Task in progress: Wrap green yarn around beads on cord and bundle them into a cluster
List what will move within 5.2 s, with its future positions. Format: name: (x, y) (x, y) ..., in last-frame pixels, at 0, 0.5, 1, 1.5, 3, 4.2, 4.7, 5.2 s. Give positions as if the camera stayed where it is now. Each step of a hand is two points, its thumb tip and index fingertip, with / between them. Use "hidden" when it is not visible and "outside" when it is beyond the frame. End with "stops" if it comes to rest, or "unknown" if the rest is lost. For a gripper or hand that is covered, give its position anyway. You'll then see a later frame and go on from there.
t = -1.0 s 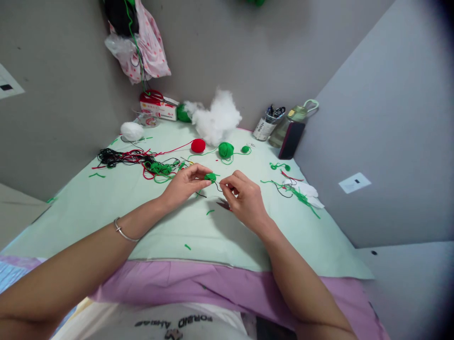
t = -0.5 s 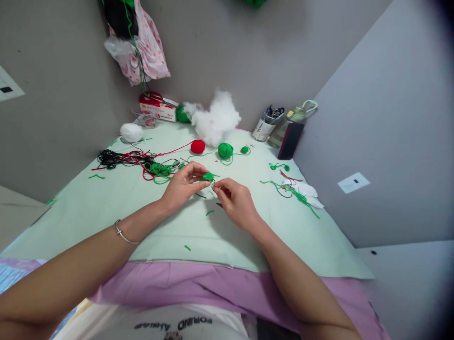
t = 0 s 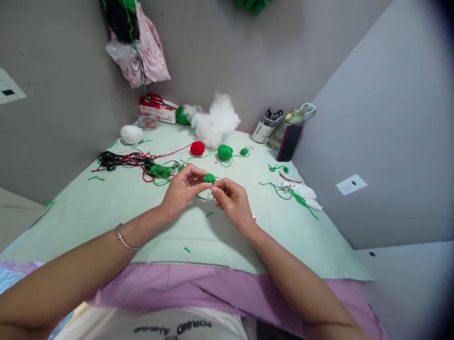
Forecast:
small green yarn bead cluster: (209, 178) (209, 178) (210, 179) (208, 176) (205, 173) (213, 183) (219, 194) (215, 195)
needle with black cord: (212, 191) (212, 189) (213, 188) (213, 184) (211, 184) (218, 191) (234, 181) (242, 185)
left hand: (213, 185)/(204, 178) (213, 184)/(209, 177) (211, 187)/(209, 179) (211, 184)/(206, 175) (208, 178)/(200, 171) (216, 185)/(213, 180) (221, 196)/(220, 191) (216, 190)/(218, 189)
right hand: (213, 188)/(215, 193) (214, 186)/(221, 187) (211, 190)/(216, 191) (214, 188)/(214, 187) (213, 189)/(207, 181) (220, 180)/(220, 182) (248, 165)/(250, 166) (257, 163)/(259, 166)

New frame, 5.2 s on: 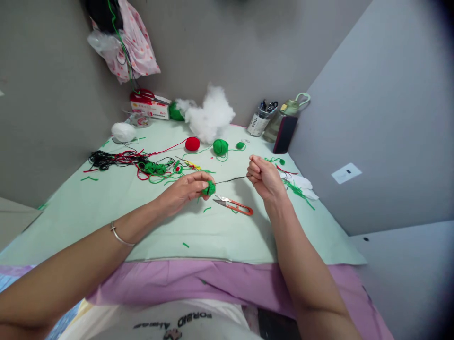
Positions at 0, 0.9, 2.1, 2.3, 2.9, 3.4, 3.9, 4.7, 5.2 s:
small green yarn bead cluster: (209, 189) (200, 169) (201, 173) (202, 174) (202, 174) (203, 174) (203, 173) (206, 182) (206, 186)
needle with black cord: (237, 178) (216, 180) (210, 176) (210, 177) (209, 178) (210, 177) (210, 175) (210, 191) (207, 192)
left hand: (210, 184)/(212, 183) (197, 164)/(200, 163) (199, 169)/(201, 168) (200, 170)/(204, 169) (201, 169)/(203, 168) (202, 171)/(205, 170) (203, 170)/(202, 168) (207, 177)/(208, 176) (210, 179)/(209, 181)
right hand: (252, 155)/(253, 159) (222, 175)/(221, 180) (211, 181)/(210, 183) (210, 181)/(209, 184) (209, 182)/(206, 183) (210, 180)/(209, 185) (211, 181)/(213, 176) (233, 171)/(229, 170) (209, 184)/(208, 187)

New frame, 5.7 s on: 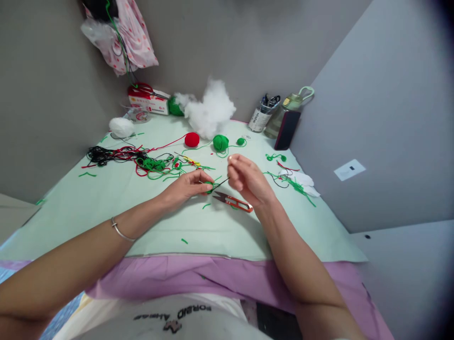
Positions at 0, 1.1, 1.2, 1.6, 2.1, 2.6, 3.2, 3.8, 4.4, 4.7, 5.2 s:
small green yarn bead cluster: (210, 187) (208, 181) (207, 183) (206, 180) (203, 175) (203, 177) (206, 172) stops
needle with black cord: (223, 181) (234, 168) (233, 171) (215, 179) (213, 179) (237, 163) (213, 179) (212, 179) stops
left hand: (215, 186)/(211, 184) (212, 183)/(209, 181) (212, 182)/(209, 180) (211, 176)/(209, 177) (205, 169)/(202, 173) (207, 175)/(205, 174) (205, 172)/(207, 167) (203, 172)/(205, 167) stops
right hand: (232, 159)/(235, 164) (241, 153)/(245, 154) (249, 149)/(251, 151) (215, 176)/(215, 176) (217, 177)/(216, 181) (260, 147)/(254, 148) (215, 174)/(214, 177) (215, 179)/(211, 181) (216, 180)/(212, 184) (214, 179)/(212, 182) (212, 179)/(209, 180)

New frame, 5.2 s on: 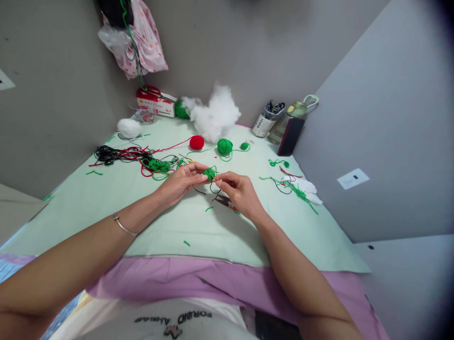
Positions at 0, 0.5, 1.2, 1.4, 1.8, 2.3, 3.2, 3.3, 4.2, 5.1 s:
small green yarn bead cluster: (210, 174) (210, 175) (209, 182) (211, 183) (210, 181) stops
needle with black cord: (214, 185) (214, 186) (211, 191) (222, 178) (244, 177) (219, 179) (230, 177) (232, 182) (219, 183) (224, 186)
left hand: (209, 177)/(208, 170) (209, 178)/(209, 171) (214, 188)/(212, 179) (214, 190)/(212, 181) (213, 185)/(212, 178) (216, 179)/(215, 178) (213, 182)/(214, 173) (214, 182)/(213, 172) (212, 185)/(209, 172) (214, 184)/(214, 174)
right hand: (216, 182)/(213, 183) (215, 182)/(215, 185) (216, 182)/(214, 185) (230, 167)/(230, 172) (268, 152)/(267, 159) (221, 178)/(222, 181) (237, 167)/(235, 170) (236, 168)/(234, 170) (223, 184)/(219, 187) (223, 182)/(219, 185)

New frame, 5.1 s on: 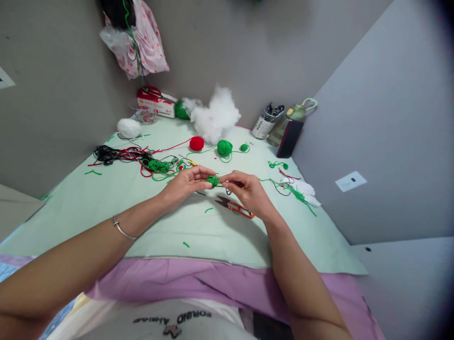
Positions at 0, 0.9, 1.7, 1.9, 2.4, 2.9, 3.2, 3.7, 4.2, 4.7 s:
needle with black cord: (224, 187) (215, 187) (215, 184) (223, 187) (221, 175) (220, 178) (219, 179) (217, 178) (218, 180) (213, 184)
left hand: (214, 185)/(214, 175) (215, 186)/(216, 178) (216, 191)/(210, 186) (216, 190)/(211, 182) (213, 184)/(210, 175) (213, 183)/(210, 175) (213, 185)/(210, 176) (214, 184)/(212, 177) (216, 188)/(215, 181) (215, 188)/(212, 182)
right hand: (223, 184)/(219, 186) (218, 184)/(217, 185) (220, 179)/(218, 182) (231, 170)/(233, 176) (228, 178)/(225, 181) (226, 182)/(221, 186) (225, 184)/(221, 189) (217, 183)/(220, 187) (216, 185)/(223, 189) (214, 185)/(214, 186)

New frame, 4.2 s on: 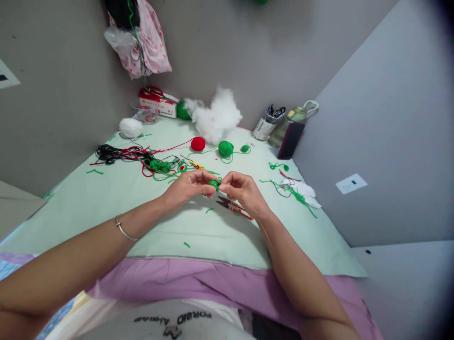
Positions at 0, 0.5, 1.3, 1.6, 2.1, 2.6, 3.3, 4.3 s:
needle with black cord: (220, 180) (215, 184) (239, 179) (225, 174) (222, 176) (218, 181) (219, 180) (227, 189)
right hand: (218, 186)/(225, 189) (216, 186)/(215, 187) (255, 162)/(256, 168) (231, 176)/(230, 179) (228, 183)/(223, 188) (220, 185)/(219, 188) (218, 186)/(219, 185) (229, 173)/(231, 179)

